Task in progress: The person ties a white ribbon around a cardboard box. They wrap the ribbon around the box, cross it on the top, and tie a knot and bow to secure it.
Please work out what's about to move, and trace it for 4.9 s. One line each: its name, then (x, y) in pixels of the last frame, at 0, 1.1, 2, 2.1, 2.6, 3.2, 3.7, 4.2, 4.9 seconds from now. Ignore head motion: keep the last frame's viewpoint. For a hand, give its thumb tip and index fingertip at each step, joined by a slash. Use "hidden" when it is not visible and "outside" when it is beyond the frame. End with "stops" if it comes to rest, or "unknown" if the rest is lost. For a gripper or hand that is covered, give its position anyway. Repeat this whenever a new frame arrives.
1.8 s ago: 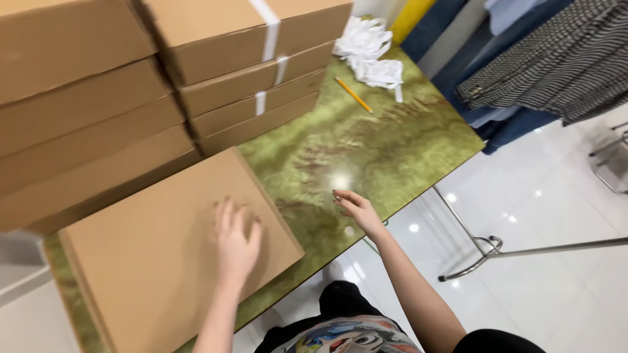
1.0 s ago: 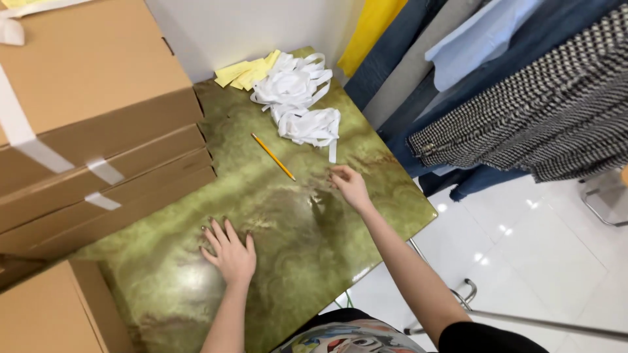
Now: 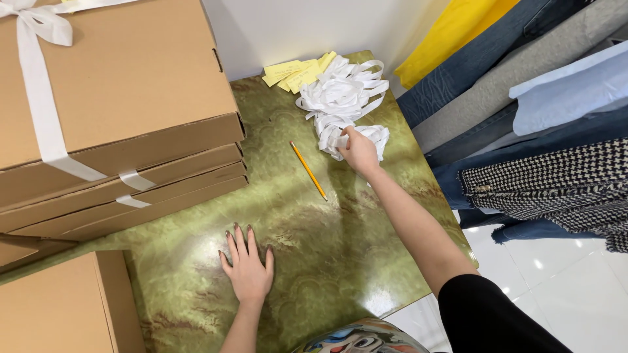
long white ribbon: (345, 140) (350, 170) (267, 255) (256, 259) (209, 293) (192, 325) (177, 323) (272, 283) (196, 286)
left hand: (269, 249)/(250, 229) (264, 251)/(249, 232) (222, 288)/(223, 283) (202, 285)/(205, 284) (122, 300)/(131, 322) (76, 313)/(114, 304) (129, 304)/(165, 290) (214, 290)/(195, 282) outside
right hand: (341, 149)/(344, 138) (382, 118)/(386, 124) (227, 332)/(226, 328) (229, 332)/(229, 329) (239, 335)/(248, 345) (245, 325)/(235, 308) (208, 318)/(211, 342) (377, 214)/(369, 235) (321, 253)/(324, 215)

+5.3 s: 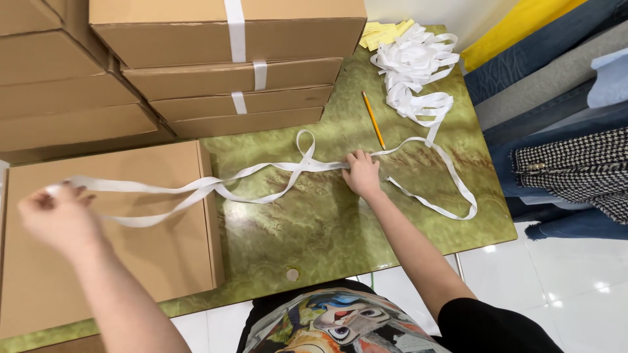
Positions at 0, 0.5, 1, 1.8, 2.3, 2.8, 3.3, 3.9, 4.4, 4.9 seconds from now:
long white ribbon: (260, 178) (267, 175) (279, 174) (289, 221) (287, 233) (288, 236) (307, 221) (309, 219) (295, 176) (289, 164)
left hand: (63, 191)/(53, 191) (303, 191)/(287, 178) (293, 188)/(295, 187) (293, 177)/(286, 163) (236, 152)/(240, 153) (293, 187)/(281, 178) (305, 219)/(300, 220) (306, 224)/(299, 224) (272, 192)/(265, 190) (302, 195)/(289, 174)
right hand: (343, 169)/(346, 162) (367, 163)/(364, 161) (412, 106)/(411, 108) (420, 172)/(419, 171) (422, 172)/(421, 175) (420, 165)/(418, 166) (430, 162)/(429, 159) (430, 155)/(430, 152) (415, 140)/(418, 138) (380, 129)/(385, 128)

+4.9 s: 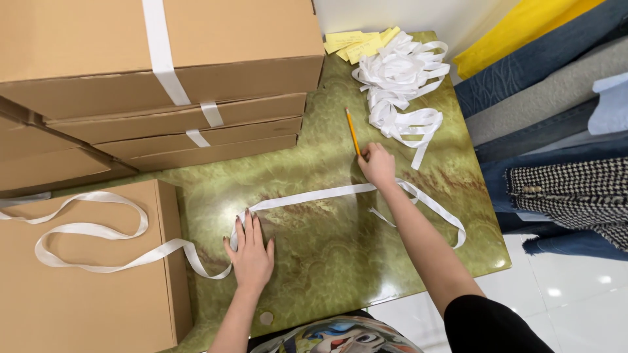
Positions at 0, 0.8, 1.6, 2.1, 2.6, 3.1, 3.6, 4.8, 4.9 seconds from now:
long white ribbon: (255, 207) (245, 208) (257, 204) (255, 204) (258, 202) (255, 203) (253, 210) (234, 208) (234, 208)
yellow pencil: (353, 134) (351, 119) stops
left hand: (270, 240)/(255, 218) (247, 240)/(231, 217) (256, 230)/(238, 210) (258, 227)/(239, 209) (258, 227)/(239, 209) (256, 229)/(238, 210) (247, 239)/(230, 219) (39, 311)/(19, 306) outside
right hand: (359, 157)/(366, 156) (386, 202)/(394, 184) (401, 223)/(410, 205) (442, 193)/(438, 195) (415, 189)/(427, 171) (397, 197)/(400, 197) (413, 181)/(417, 178) (211, 264)/(208, 253) (165, 307)/(175, 293)

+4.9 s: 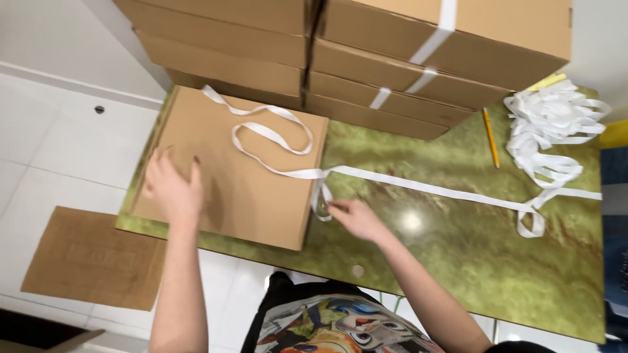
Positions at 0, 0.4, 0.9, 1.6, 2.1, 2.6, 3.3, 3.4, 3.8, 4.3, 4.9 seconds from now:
flat brown cardboard box: (234, 167) (245, 168) (234, 166) (141, 172) (66, 219) (174, 187) (412, 202) (416, 201) (414, 201) (409, 201) (399, 197)
long white ribbon: (353, 172) (353, 172) (353, 172) (353, 172) (353, 172) (353, 172) (353, 172) (353, 172) (353, 172) (272, 165) (271, 153)
left hand: (197, 162)/(174, 153) (156, 163)/(147, 171) (106, 158)/(117, 167) outside unknown
right hand: (328, 208)/(327, 205) (269, 202)/(289, 199) (263, 191)/(283, 184) (225, 200)/(226, 197) (174, 213)/(176, 205) (293, 210)/(308, 187) (497, 250)/(498, 231) (500, 250)/(501, 231) (499, 242)/(498, 223) (488, 237)/(489, 220) (475, 229)/(477, 213)

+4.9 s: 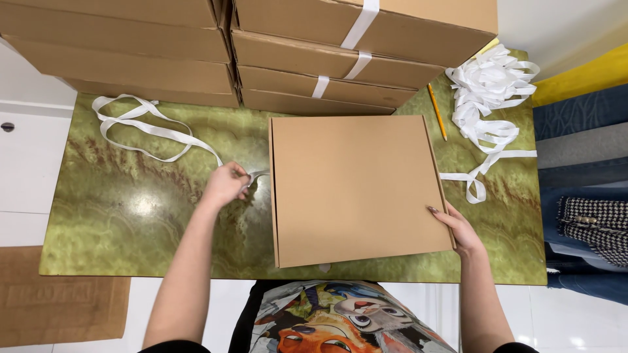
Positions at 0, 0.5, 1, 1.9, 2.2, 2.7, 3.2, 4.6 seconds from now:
flat brown cardboard box: (358, 188) (347, 187) (336, 188) stops
long white ribbon: (218, 160) (207, 162) (210, 181) (158, 199) (155, 184) (148, 161) (175, 144) (328, 131)
left hand: (247, 181)/(246, 177) (234, 186)/(225, 194) (215, 189)/(210, 185) (204, 200)/(191, 197) (176, 194)/(165, 189) (200, 156)/(188, 159) (208, 167)/(191, 166) (306, 100)/(306, 110)
right hand: (433, 211)/(433, 194) (424, 209)/(423, 192) (413, 195)/(420, 171) (213, 198)/(212, 192) (231, 177)/(230, 174) (227, 158)/(230, 157) (273, 128)/(276, 141) (339, 133)/(337, 150)

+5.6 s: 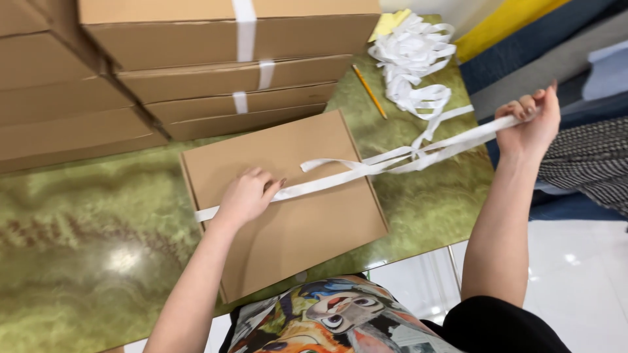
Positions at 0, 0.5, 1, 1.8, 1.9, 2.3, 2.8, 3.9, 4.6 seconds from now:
long white ribbon: (343, 177) (360, 178) (361, 188) (359, 186) (361, 185) (372, 185) (398, 194) (281, 208) (273, 203)
left hand: (280, 181)/(269, 190) (303, 192)/(291, 207) (316, 202)/(307, 207) (319, 200)/(314, 203) (319, 201)/(313, 203) (320, 203)/(314, 205) (372, 179)/(355, 143) (121, 221)/(152, 237) (124, 188)/(156, 195)
right hand: (551, 84)/(541, 96) (624, 64)/(614, 73) (468, 162)/(485, 166) (380, 163)/(384, 164) (385, 162)/(390, 162) (465, 112)/(466, 104) (439, 115)/(436, 108) (362, 205)/(365, 185) (385, 219)/(387, 225)

